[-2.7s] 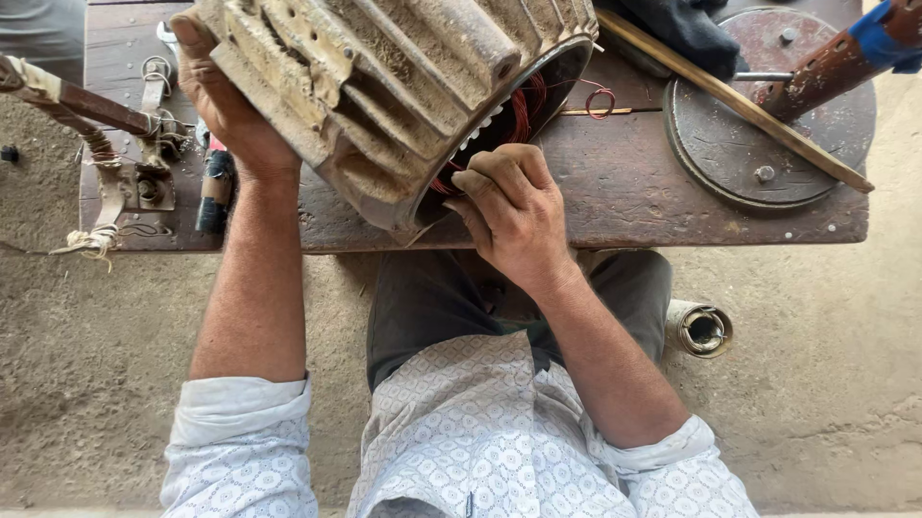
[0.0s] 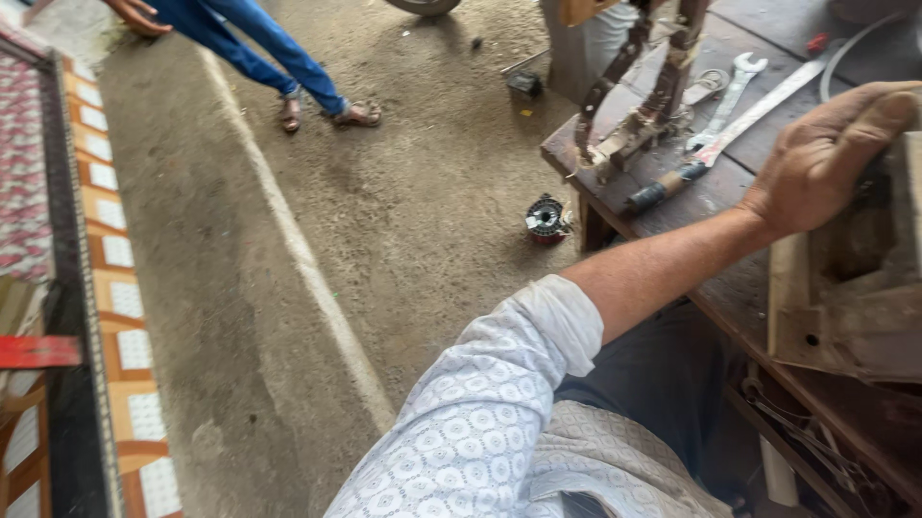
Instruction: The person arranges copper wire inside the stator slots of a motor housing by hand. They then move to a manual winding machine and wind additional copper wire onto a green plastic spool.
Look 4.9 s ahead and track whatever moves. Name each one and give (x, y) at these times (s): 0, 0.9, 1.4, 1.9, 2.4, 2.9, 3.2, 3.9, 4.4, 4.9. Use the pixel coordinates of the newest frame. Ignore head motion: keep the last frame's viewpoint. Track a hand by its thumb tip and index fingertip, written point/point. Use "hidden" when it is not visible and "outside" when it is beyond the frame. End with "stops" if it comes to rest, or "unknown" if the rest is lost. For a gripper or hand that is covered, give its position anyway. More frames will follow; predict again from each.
finned metal motor housing: (872, 252) outside outside outside outside outside outside outside outside outside
left hand: (884, 116)/(904, 114) (834, 99)/(891, 93) (802, 117)/(869, 87) (822, 99)/(868, 92) (865, 102)/(893, 94) (860, 98)/(885, 105) (858, 102)/(876, 114) (850, 117)/(877, 106) (870, 85)/(912, 88) (868, 110)/(856, 137)
right hand: (885, 345)/(892, 398) outside outside unknown

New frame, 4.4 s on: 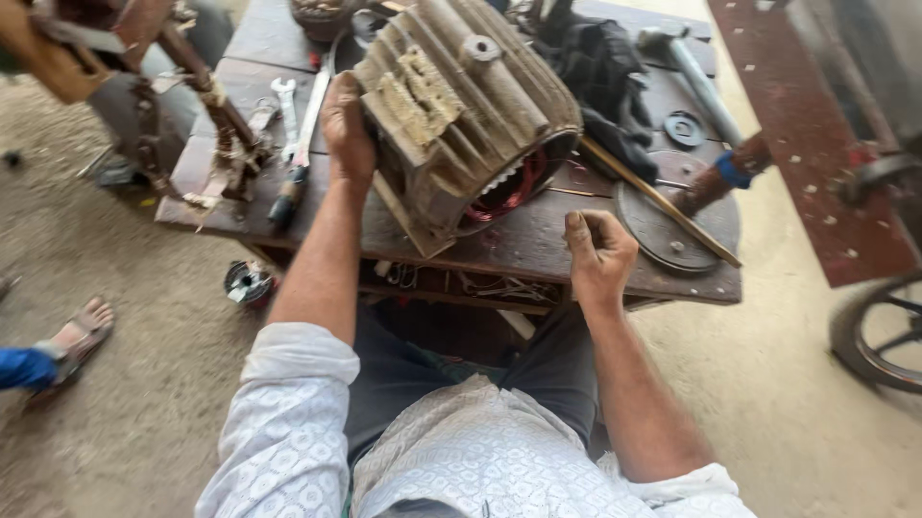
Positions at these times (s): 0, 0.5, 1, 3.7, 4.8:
finned metal motor housing: (458, 118) (481, 137) (520, 140) (502, 127) (523, 138)
left hand: (340, 77)/(366, 71) (358, 91)/(370, 110) (385, 144)/(384, 121) unknown
right hand: (573, 215)/(570, 222) (568, 57)/(597, 66) (599, 57)/(628, 32) (583, 66)/(594, 62) (159, 255)/(136, 234)

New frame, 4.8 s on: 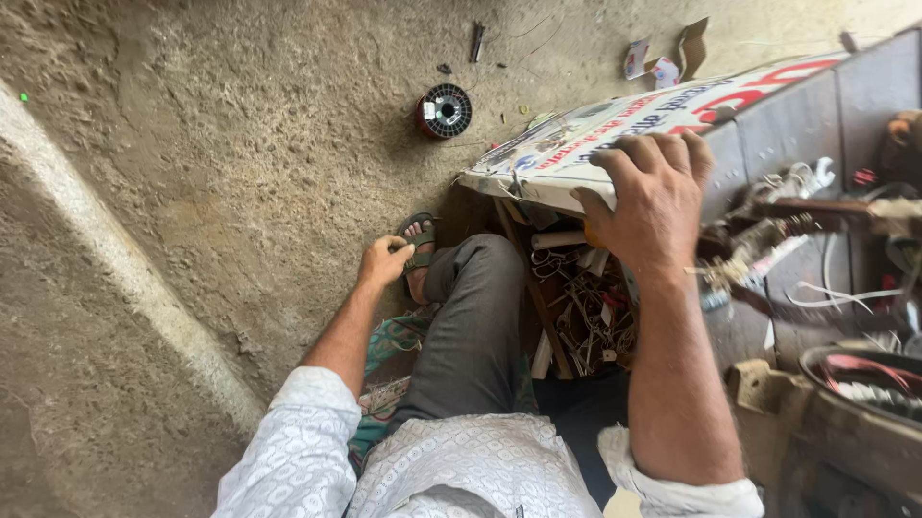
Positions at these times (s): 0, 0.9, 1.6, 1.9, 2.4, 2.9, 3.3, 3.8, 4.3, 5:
strand of copper wire: hidden hidden hidden hidden (413, 92) (462, 352) (484, 348) (616, 193) hidden hidden
left hand: (420, 240)/(409, 234) (472, 131)/(467, 94) (480, 140)/(482, 103) (487, 137)/(484, 133) (409, 96)/(411, 82) (446, 350)/(449, 332) (477, 353)/(485, 336) (599, 246)/(602, 234) unknown
right hand: (578, 189)/(597, 157) (592, 184)/(604, 160) (609, 248)/(621, 216) (594, 199)/(609, 170) (590, 168)/(597, 142) (588, 178)/(603, 158) (586, 185)/(607, 164) (613, 164)/(632, 147) (564, 217)/(610, 167) (617, 117)/(620, 103)

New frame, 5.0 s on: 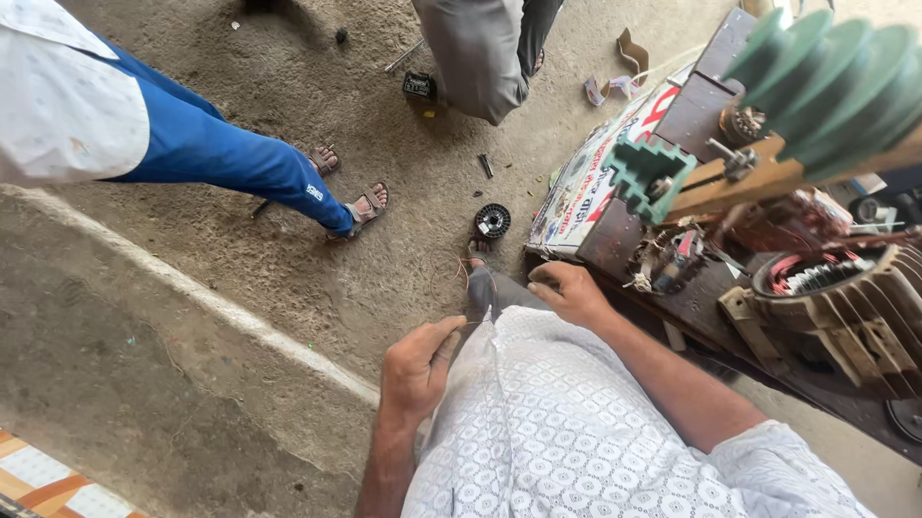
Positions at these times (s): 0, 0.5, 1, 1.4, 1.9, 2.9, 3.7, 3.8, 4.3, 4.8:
strand of copper wire: (475, 319) (424, 198) (390, 113) (508, 141) (581, 209) (675, 65) (537, 202) (538, 210) (561, 246) (582, 165)
left hand: (458, 335)/(462, 318) (415, 216)/(417, 207) (314, 73)/(320, 67) (403, 33)/(411, 28) (555, 182)/(575, 188) outside outside/(497, 46) outside/(471, 110) (513, 160)/(520, 176) (602, 57)/(643, 79)
right hand: (531, 289)/(533, 277) (429, 211)/(424, 199) (459, 173)/(467, 173) (563, 256)/(571, 258) (578, 231)/(584, 232) (560, 234)/(565, 231) (513, 246)/(522, 248) (509, 255)/(518, 256) (528, 310)/(530, 315) (570, 208)/(577, 209)

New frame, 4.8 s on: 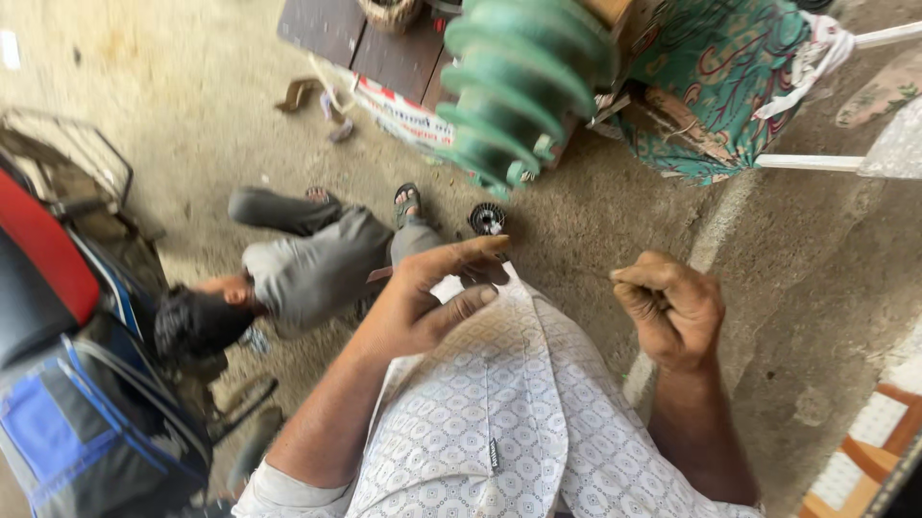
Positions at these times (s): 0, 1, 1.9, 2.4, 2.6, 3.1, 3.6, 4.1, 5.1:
strand of copper wire: (569, 270) (437, 79) (438, 118) (447, 122) (451, 139) (435, 105) (509, 119) (511, 160) (530, 169)
left hand: (493, 291)/(502, 242) outside/(421, 33) outside/(419, 26) (415, 7)/(434, 36) (445, 23)/(458, 52) (448, 17)/(461, 39) outside/(462, 11) outside/(478, 26) outside/(478, 17)
right hand: (621, 284)/(623, 280) (558, 173)/(572, 184) (539, 195)/(530, 203) (505, 191)/(507, 183) (476, 173)/(472, 168) (380, 110)/(365, 110) (612, 227)/(604, 243) (458, 168)/(451, 165) (476, 182)/(475, 186)

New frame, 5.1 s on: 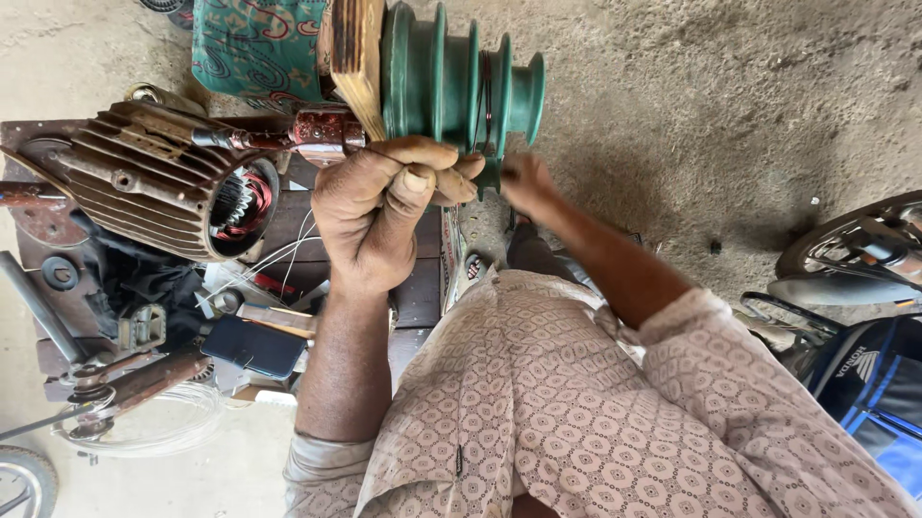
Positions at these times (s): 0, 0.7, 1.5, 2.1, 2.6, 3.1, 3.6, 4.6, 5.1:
strand of copper wire: (486, 104) (484, 104) (486, 103) (484, 108) (489, 98) (493, 87) (487, 82) stops
left hand: (421, 173)/(444, 152) (430, 174)/(448, 158) (429, 186)/(445, 170) (427, 166)/(444, 149) (431, 176)/(448, 157) (428, 171)/(445, 156) (427, 151)/(449, 136) stops
right hand: (492, 174)/(495, 174) (516, 52)/(506, 63) (520, 8)/(526, 15) (520, 162)/(542, 168) (475, 206)/(486, 212) unknown

